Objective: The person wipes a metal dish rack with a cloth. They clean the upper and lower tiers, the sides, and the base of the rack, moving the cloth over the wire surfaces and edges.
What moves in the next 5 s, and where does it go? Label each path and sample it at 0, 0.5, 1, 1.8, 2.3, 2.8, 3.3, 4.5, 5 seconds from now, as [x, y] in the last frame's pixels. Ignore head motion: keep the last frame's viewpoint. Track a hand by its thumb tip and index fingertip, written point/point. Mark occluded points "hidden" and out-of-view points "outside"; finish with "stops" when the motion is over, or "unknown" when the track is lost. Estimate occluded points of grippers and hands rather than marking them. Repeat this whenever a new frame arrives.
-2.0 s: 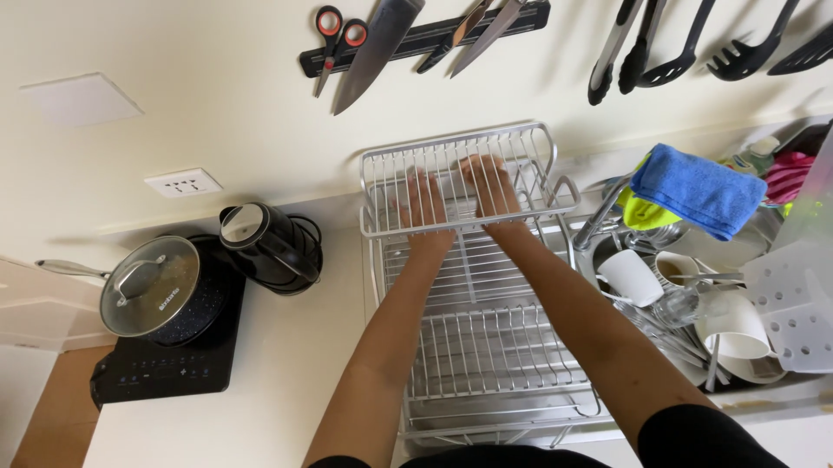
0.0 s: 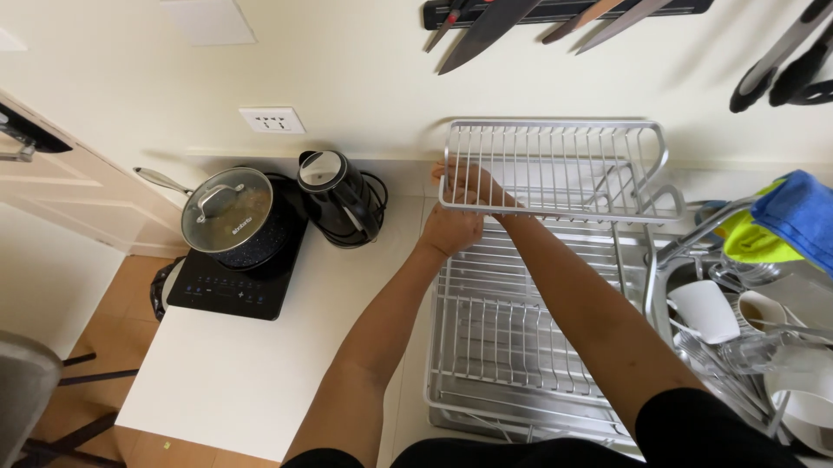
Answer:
peach cleaning cloth: [442, 173] [444, 159] [476, 190] [460, 264] [458, 189] [456, 199] [449, 195] [471, 196] [449, 233]
left hand: [479, 217]/[476, 211] [472, 213]/[470, 211] [472, 212]/[473, 191] [473, 211]/[470, 202] [453, 206]/[439, 181] [452, 208]/[445, 177] [449, 206]/[449, 187] [472, 216]/[454, 195] [449, 214]/[442, 198]
right hand: [451, 177]/[444, 162] [444, 179]/[440, 154] [470, 210]/[476, 188] [464, 248]/[455, 241] [459, 207]/[454, 188] [460, 235]/[453, 222] [459, 223]/[451, 211] [435, 217]/[442, 194] [461, 240]/[451, 231]

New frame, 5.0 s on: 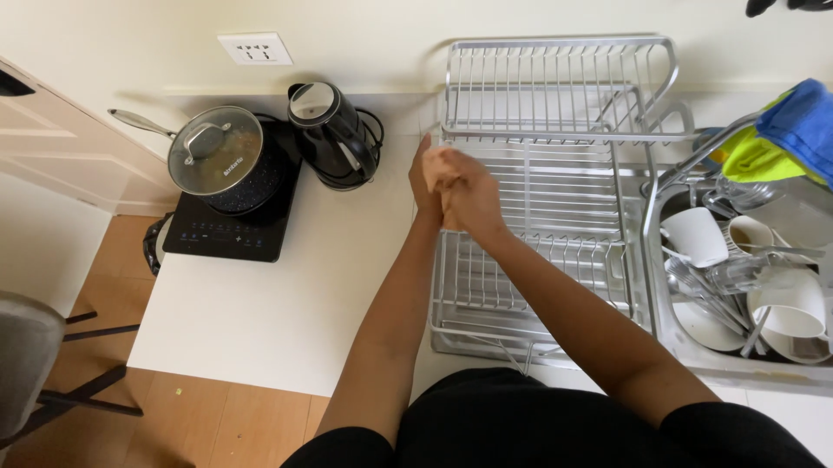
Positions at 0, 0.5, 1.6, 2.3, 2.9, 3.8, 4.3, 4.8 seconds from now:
peach cleaning cloth: [441, 174] [442, 127] [439, 148] [441, 149] [471, 194] [673, 156] [649, 147] [655, 142]
left hand: [440, 157]/[433, 140] [437, 160]/[436, 140] [425, 156]/[411, 139] [432, 158]/[415, 140] [457, 163]/[437, 145] [594, 193]/[610, 153] [648, 145]/[647, 153] [644, 157]/[621, 151]
right hand: [454, 181]/[443, 172] [444, 138]/[438, 126] [435, 177]/[428, 147] [432, 169]/[423, 150] [481, 189]/[468, 169] [643, 189]/[635, 158] [636, 182]/[651, 146] [663, 158]/[657, 133]

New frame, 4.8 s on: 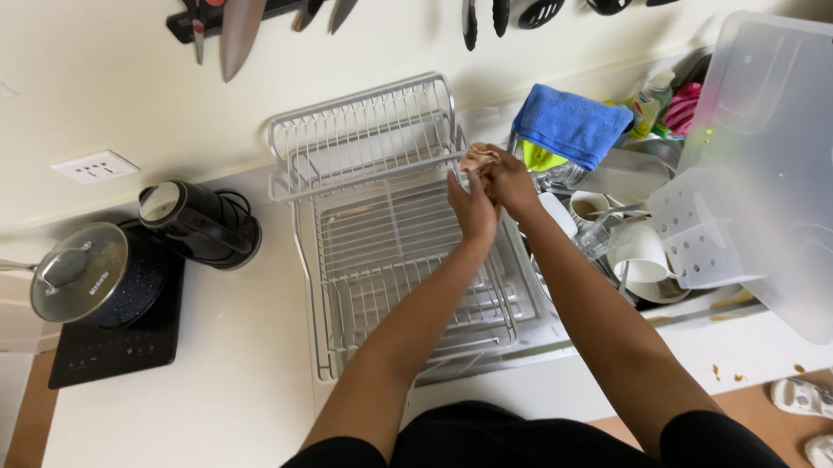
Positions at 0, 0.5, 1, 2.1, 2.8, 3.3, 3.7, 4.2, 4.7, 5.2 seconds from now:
peach cleaning cloth: [479, 159] [467, 151] [469, 127] [472, 179] [488, 239] [490, 256] [491, 266] [410, 259] [410, 255] [405, 238]
left hand: [474, 174]/[460, 173] [490, 219]/[469, 184] [498, 213]/[489, 178] [499, 200]/[469, 188] [500, 263]/[470, 218] [510, 279]/[479, 219] [504, 277]/[478, 221] [413, 262]/[395, 241] [428, 272]/[399, 231] [402, 265]/[397, 250]
right hand: [489, 170]/[480, 150] [456, 167]/[463, 131] [479, 138]/[469, 115] [485, 187]/[474, 168] [492, 252]/[493, 236] [488, 259]/[494, 239] [498, 270]/[506, 268] [419, 264]/[413, 253] [408, 255]/[405, 260] [409, 230]/[401, 224]

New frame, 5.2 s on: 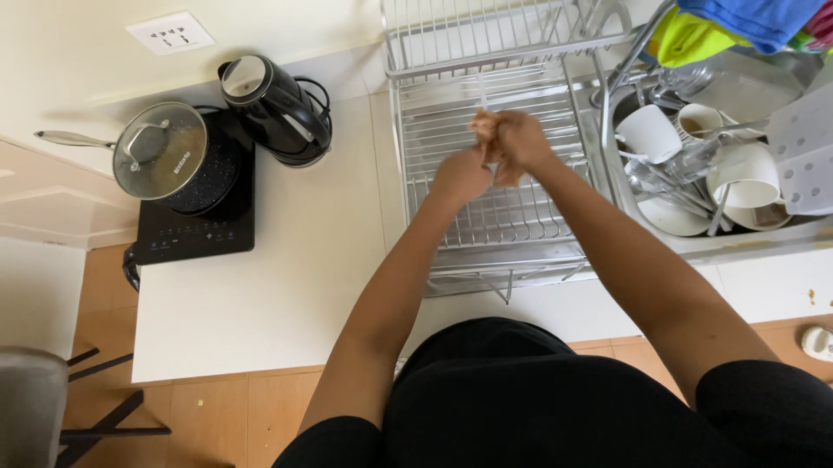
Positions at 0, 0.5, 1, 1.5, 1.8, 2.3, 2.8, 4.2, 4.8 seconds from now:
peach cleaning cloth: [492, 140] [476, 169] [459, 162] [462, 138] [488, 174] [426, 106] [400, 136] [411, 200] [412, 224]
left hand: [486, 171]/[478, 155] [451, 188]/[447, 147] [460, 193]/[441, 139] [460, 191]/[438, 136] [414, 164]/[403, 130] [376, 149]/[373, 138] [383, 150]/[370, 136] [427, 225]/[390, 201] [422, 233]/[391, 207]
right hand: [499, 131]/[488, 124] [452, 157]/[459, 157] [449, 165]/[450, 164] [464, 128]/[457, 132] [439, 201]/[426, 182] [426, 112]/[420, 100] [405, 180]/[388, 166] [411, 237]/[402, 224] [422, 245]/[406, 239]

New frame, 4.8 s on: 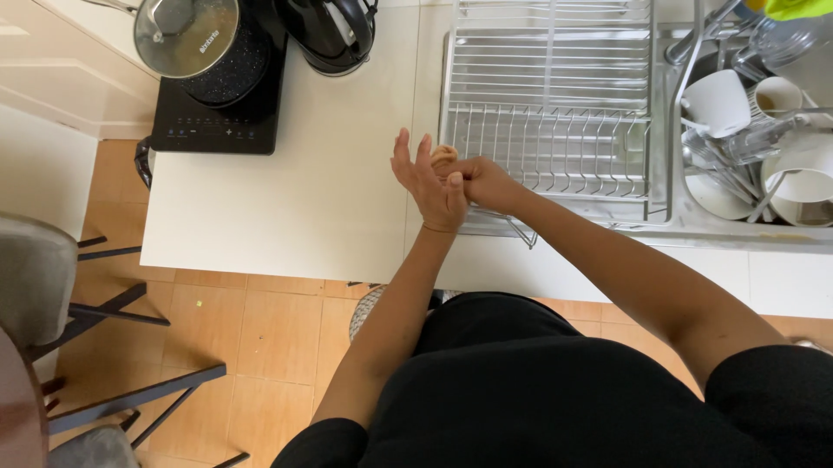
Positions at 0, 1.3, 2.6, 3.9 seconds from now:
peach cleaning cloth: [444, 161] [495, 188] [485, 130] [523, 129]
left hand: [456, 171]/[427, 135] [480, 149]/[451, 124] [478, 156]/[441, 126] [525, 157]/[506, 124]
right hand: [450, 186]/[434, 177] [488, 175]/[480, 170] [494, 158]/[478, 137] [522, 155]/[517, 130]

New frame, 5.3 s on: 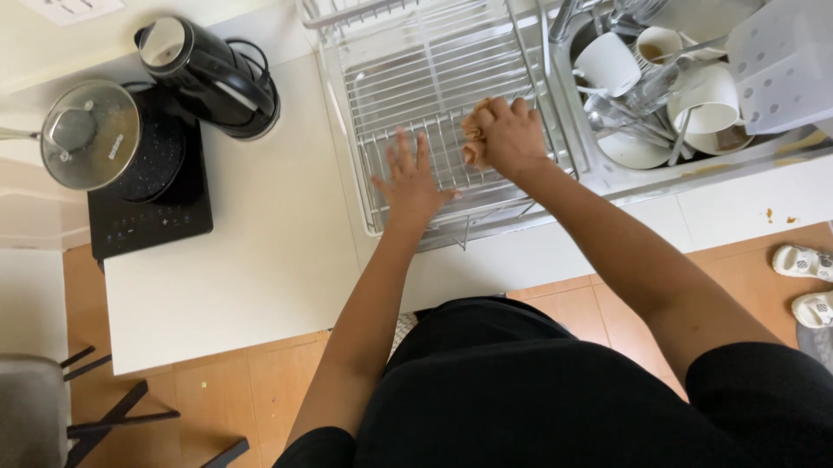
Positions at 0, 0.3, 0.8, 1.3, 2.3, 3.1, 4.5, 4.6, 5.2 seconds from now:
peach cleaning cloth: [476, 135] [481, 140] [501, 127] [495, 134] [505, 145] [505, 118] [500, 74] [497, 74] [504, 93]
two-tier metal dish rack: [436, 88] [436, 88] [436, 88] [436, 88] [436, 88] [436, 88] [419, 67] stops
left hand: [459, 195]/[420, 130] [489, 188]/[463, 109] [483, 187]/[467, 108] [481, 187]/[464, 109] [480, 184]/[462, 107] [492, 145]/[465, 111] [465, 69]/[456, 62] stops
right hand: [475, 148]/[481, 114] [483, 161]/[480, 122] [499, 142]/[499, 112] [497, 129]/[512, 106] [504, 146]/[524, 137] [505, 128]/[484, 100] [506, 95]/[501, 80] [505, 102]/[503, 90] [505, 94]/[501, 89]

